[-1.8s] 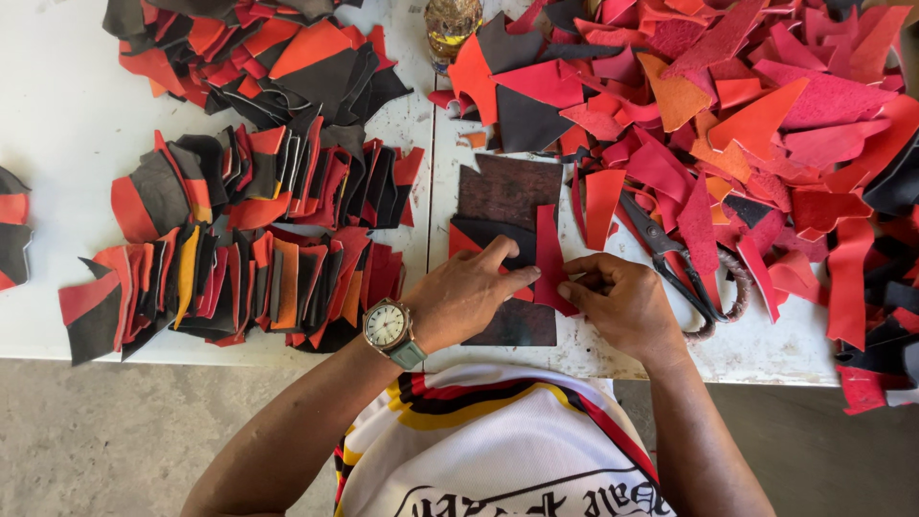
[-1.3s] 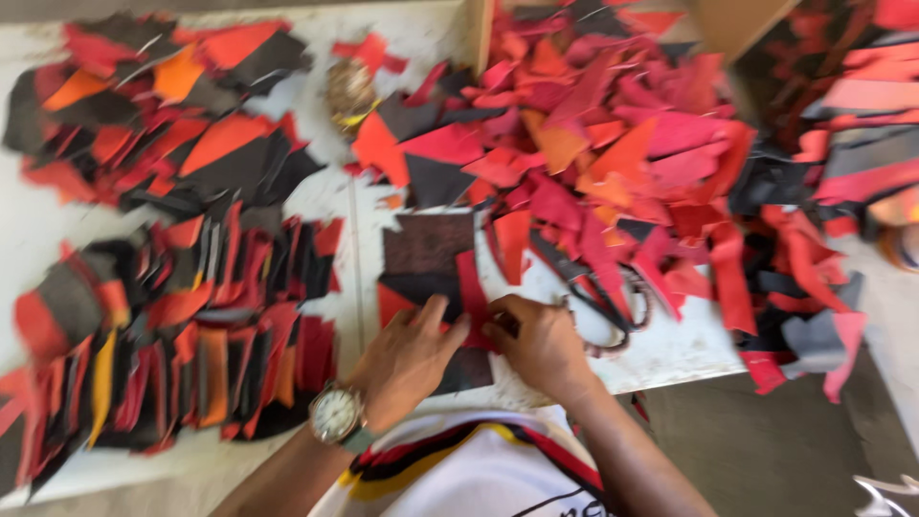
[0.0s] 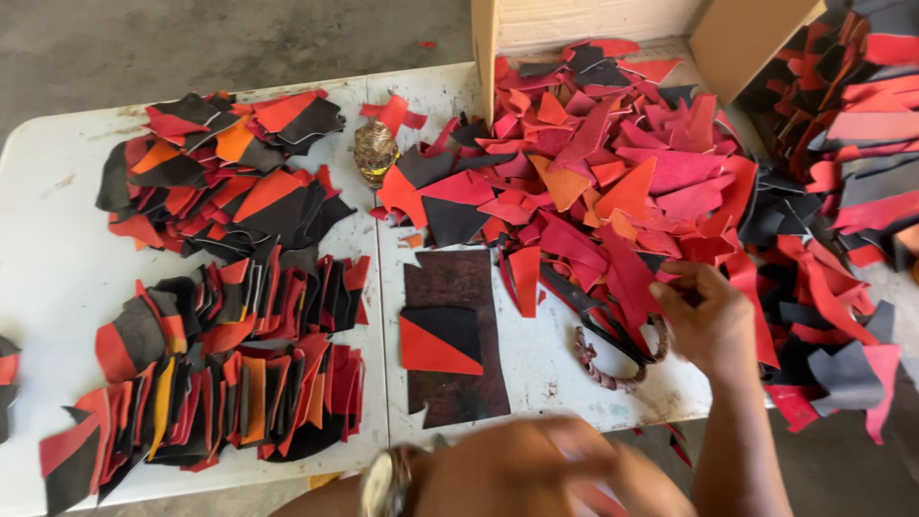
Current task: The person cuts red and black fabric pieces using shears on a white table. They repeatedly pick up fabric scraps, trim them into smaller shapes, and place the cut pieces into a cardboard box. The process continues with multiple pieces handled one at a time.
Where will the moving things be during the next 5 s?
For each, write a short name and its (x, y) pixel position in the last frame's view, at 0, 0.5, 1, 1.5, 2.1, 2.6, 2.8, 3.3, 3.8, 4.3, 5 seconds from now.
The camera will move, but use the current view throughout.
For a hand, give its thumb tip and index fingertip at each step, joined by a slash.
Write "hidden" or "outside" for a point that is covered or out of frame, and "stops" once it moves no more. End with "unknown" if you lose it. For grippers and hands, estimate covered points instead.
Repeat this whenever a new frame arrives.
black shears with wrapped handles: (603, 325) (603, 325) (601, 326) (630, 346) (644, 350) stops
pink-red and black fabric patch: (455, 205) (455, 205) (471, 198) (441, 206) (411, 196) (416, 204) stops
dark crimson fabric strip: (596, 498) (465, 298) (591, 324) stops
long pink-red fabric strip: hidden hidden hidden hidden hidden hidden hidden hidden hidden (583, 113) (558, 160)
orange triangular fabric scrap: (560, 182) (560, 182) (560, 182) (560, 182) (560, 182) (554, 176) (549, 167) (543, 137) stops
handful of red fabric scraps: hidden hidden hidden hidden (648, 171) (689, 213) (672, 214) (663, 145) (689, 134) (632, 175) hidden
left hand: (602, 507)/(627, 480) (460, 289)/(456, 311) (476, 204)/(461, 162) (427, 210)/(416, 196) (456, 244)/(448, 222) (550, 228)/(547, 217) (550, 229)/(551, 227) (513, 207)/(510, 153) (541, 197)/(562, 142) (557, 148)/(568, 109) (522, 148)/(548, 171)
right hand: (657, 290)/(668, 274) (541, 288)/(540, 273) (621, 343)/(641, 301) (660, 370)/(656, 337) (579, 218)/(583, 157) (684, 177)/(682, 164) (655, 184)/(664, 156) (611, 183)/(612, 137) (723, 145)/(720, 129) (700, 185)/(704, 158) (718, 281)/(716, 265)

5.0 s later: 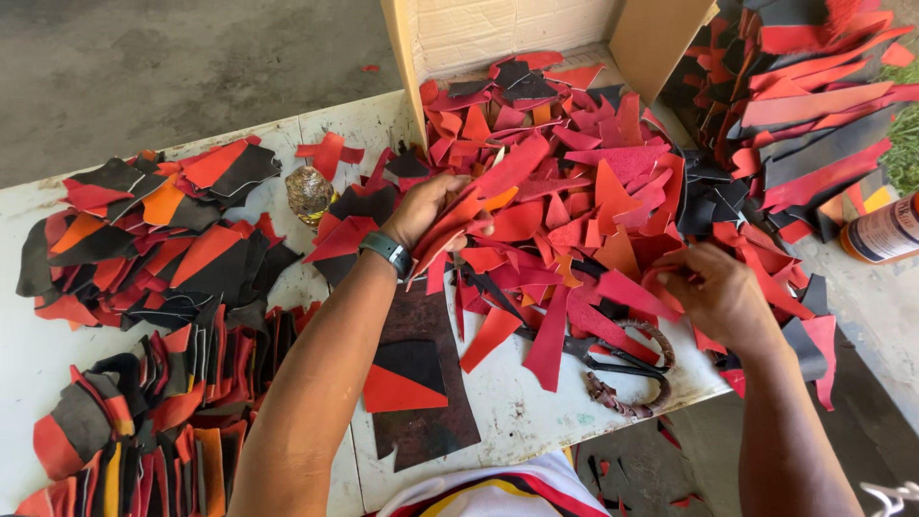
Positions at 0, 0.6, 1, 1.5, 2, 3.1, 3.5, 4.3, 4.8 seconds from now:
curved red fabric piece: hidden hidden hidden hidden hidden hidden (550, 182) (506, 250) (490, 367)
long pink-red fabric strip: (495, 180) (515, 184) (513, 178) (479, 178) (526, 179) (409, 147) (405, 150) (479, 196) (479, 196)
pointed red fabric scrap: (663, 284) (679, 249) (655, 255) (662, 245) hidden hidden hidden hidden hidden
left hand: (458, 172)/(487, 191) (510, 189)/(510, 156) (508, 173)/(506, 177) (474, 160)/(481, 163) (515, 166)/(518, 161) (399, 144)/(401, 139) (398, 150)/(398, 146) (507, 254)/(495, 220) (407, 365)/(406, 337)
right hand: (664, 277)/(661, 262) (689, 228)/(706, 203) (666, 230)/(676, 209) (703, 209)/(707, 176) (579, 244)/(572, 225) (506, 209)/(505, 191) (582, 182)/(577, 160) (553, 243)/(550, 218) (492, 333)/(480, 311)

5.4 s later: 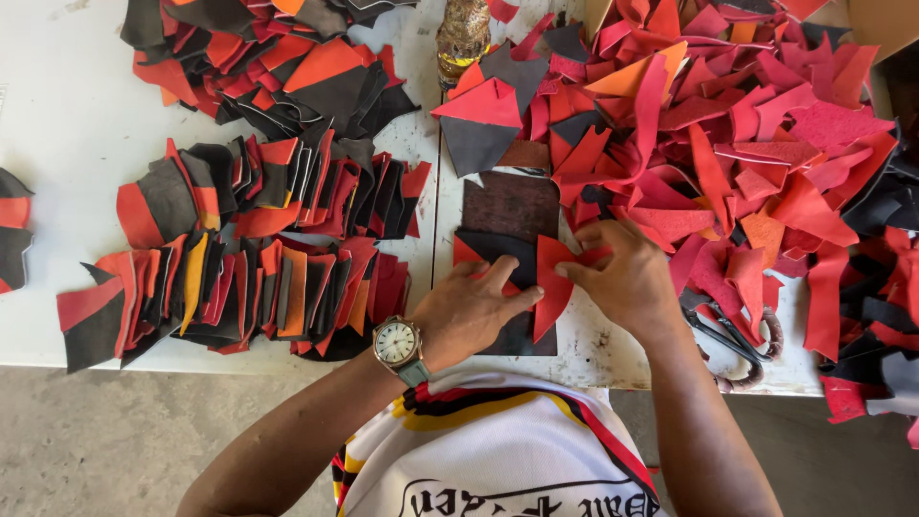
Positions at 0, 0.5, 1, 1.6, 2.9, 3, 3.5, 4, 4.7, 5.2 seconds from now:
orange-red wedge fabric scrap: (613, 259) (613, 259) (618, 247) (620, 229) stops
left hand: (493, 310)/(538, 293) (499, 305)/(541, 284) (501, 310)/(542, 289) (497, 310)/(542, 289) (482, 326)/(526, 324) (484, 325)/(529, 323) (491, 328)/(530, 320) (485, 320)/(531, 312) (497, 317)/(538, 296) (522, 330)/(538, 297)
right hand: (567, 272)/(585, 250) (602, 416)/(586, 401) (598, 292)/(596, 271) (572, 254)/(574, 242) (580, 283)/(565, 251) (577, 286)/(565, 251) (564, 297)/(566, 253) (566, 299)/(565, 257) (570, 313)/(568, 252) (568, 323)/(562, 273)

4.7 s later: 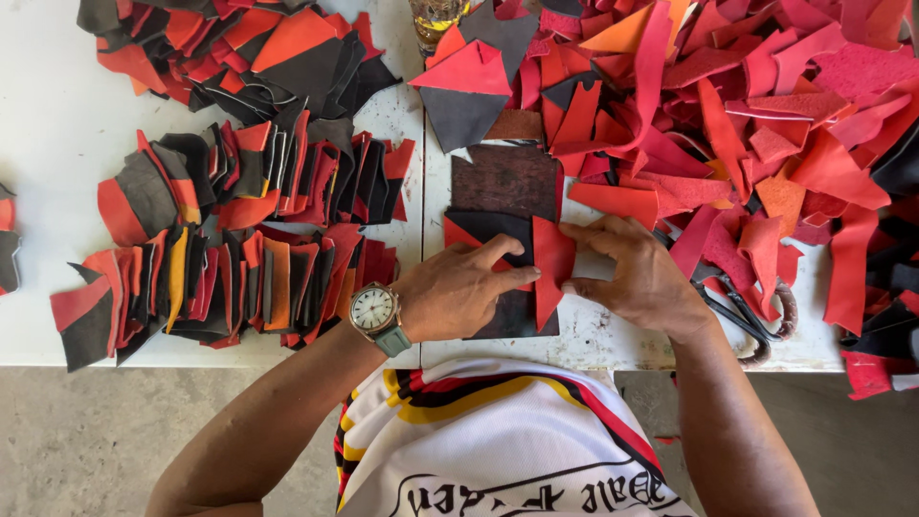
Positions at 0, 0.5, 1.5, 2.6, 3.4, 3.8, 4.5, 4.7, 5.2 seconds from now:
orange-red and black fabric patch: (488, 241) (484, 250) (539, 257) outside (377, 365) (269, 451) (341, 191) (371, 181) (356, 168)
curved red fabric piece: (550, 267) (551, 260) (560, 225) (278, 317) (415, 288) (393, 360) (387, 202) stops
left hand: (490, 300)/(533, 276) (518, 312)/(534, 276) (535, 233)/(521, 215) (189, 298)/(209, 275) (394, 316)/(397, 298) (324, 354)/(328, 334) (370, 148)/(393, 126) (381, 137)/(395, 127) (383, 157)/(356, 54)
right hand: (567, 292)/(564, 227) (565, 304)/(556, 251) (598, 274)/(573, 242) (593, 260)/(584, 238) (441, 333)/(426, 304) (420, 375)/(401, 306) (396, 252)/(388, 209) (401, 247)/(398, 206) (479, 275)/(469, 256)

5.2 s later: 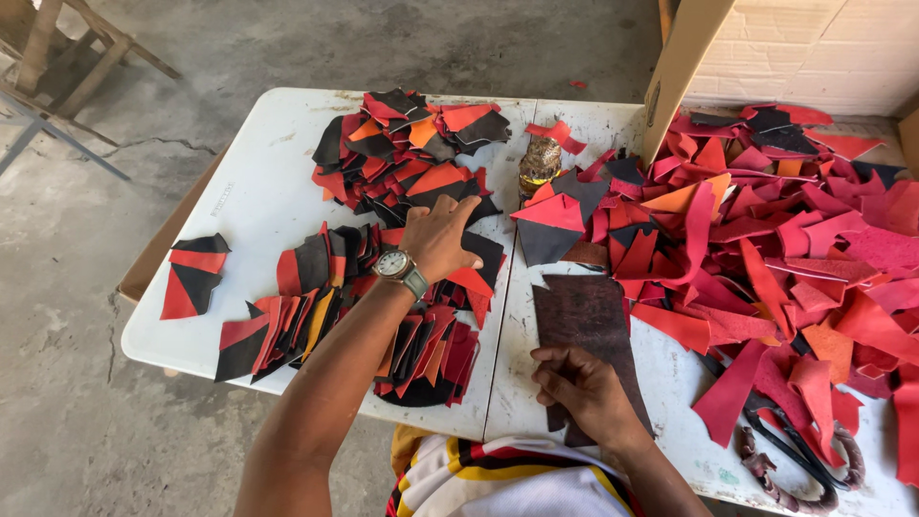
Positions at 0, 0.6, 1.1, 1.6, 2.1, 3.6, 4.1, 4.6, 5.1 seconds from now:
black shears with wrapped handles: (768, 424) (768, 424) (767, 423) outside (856, 387) (666, 379) (661, 383) (674, 381) (671, 381)
pink-red and black fabric patch: (549, 227) (549, 227) (566, 238) (598, 343) (570, 342) stops
left hand: (479, 268)/(476, 198) (526, 228)/(525, 208) (549, 230)/(539, 220) (579, 325)/(581, 311) (548, 324)/(543, 310) (545, 324)/(600, 321) (552, 332)/(603, 316) (550, 335)/(603, 318) (556, 338)/(593, 316)
right hand: (543, 376)/(536, 359) (691, 397)/(701, 374) (793, 485)/(813, 457) outside/(887, 422) (776, 422)/(793, 422) (617, 413)/(617, 415) (618, 414)/(627, 420) (617, 414)/(614, 415) (618, 424)/(631, 407)

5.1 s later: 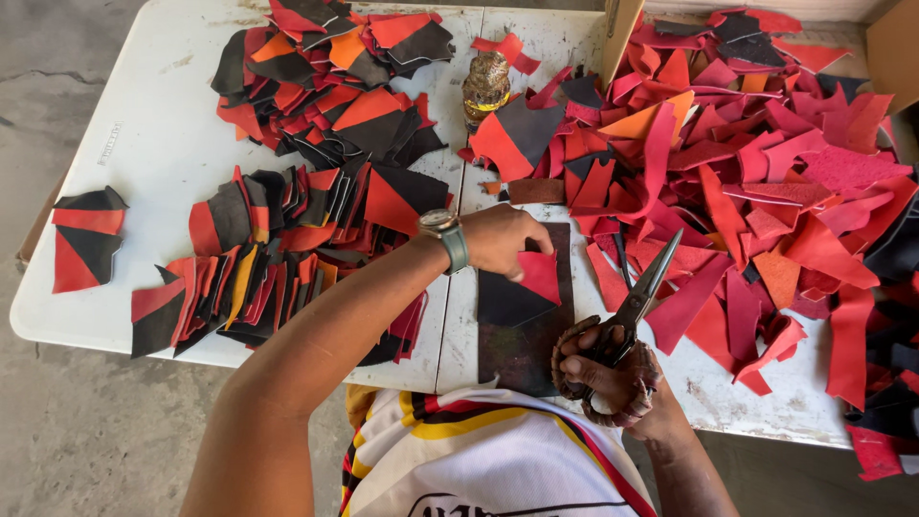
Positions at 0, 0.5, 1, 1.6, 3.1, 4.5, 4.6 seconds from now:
black shears with wrapped handles: (623, 323) (627, 321) (613, 315) (619, 323) (624, 319) (651, 332) (645, 332)
pink-red and black fabric patch: (520, 287) (540, 251) (559, 243) (558, 249) (565, 272) (512, 290) (513, 291)
left hand: (510, 278)/(547, 253) (534, 246)/(573, 210) (556, 236)/(603, 186) (553, 239)/(603, 189) (569, 259)/(616, 221) (518, 280)/(541, 264) (516, 279)/(539, 262)
right hand: (571, 362)/(583, 344) (613, 332)/(601, 354) (579, 340)/(587, 341) (583, 331)/(593, 350) (586, 326)/(589, 349) (654, 369)/(686, 345) (642, 369)/(674, 339)

